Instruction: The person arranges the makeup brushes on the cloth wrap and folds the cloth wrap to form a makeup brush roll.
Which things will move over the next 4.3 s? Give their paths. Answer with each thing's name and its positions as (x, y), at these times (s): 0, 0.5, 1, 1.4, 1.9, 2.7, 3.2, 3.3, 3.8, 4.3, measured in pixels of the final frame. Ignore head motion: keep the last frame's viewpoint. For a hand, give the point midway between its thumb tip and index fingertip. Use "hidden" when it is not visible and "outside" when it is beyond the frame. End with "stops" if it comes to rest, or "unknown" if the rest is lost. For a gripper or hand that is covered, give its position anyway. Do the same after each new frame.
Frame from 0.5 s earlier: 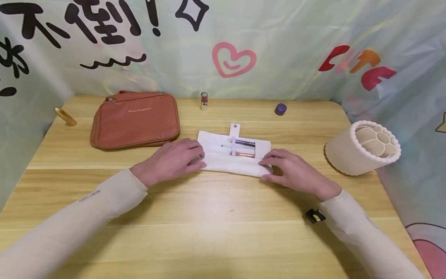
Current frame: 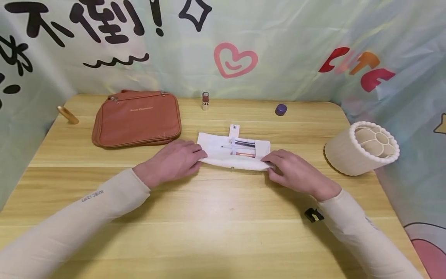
left hand: (203, 162) (204, 160) (202, 154) (207, 153) (230, 146) (237, 149) (238, 153) stops
right hand: (270, 168) (270, 161) (270, 157) (264, 159) (256, 161) stops

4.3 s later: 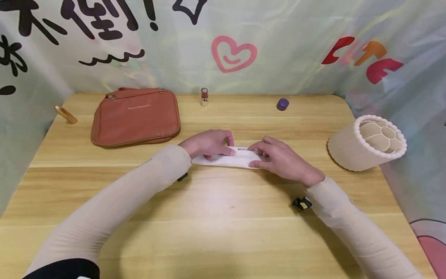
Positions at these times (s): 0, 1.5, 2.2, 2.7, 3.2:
white cloth brush wrap: (231, 159) (232, 163) (225, 173) (225, 174) (221, 176)
left hand: (237, 152) (207, 165) (216, 169) (207, 170) (193, 171)
right hand: (253, 160) (262, 165) (236, 167) (239, 167) (256, 174)

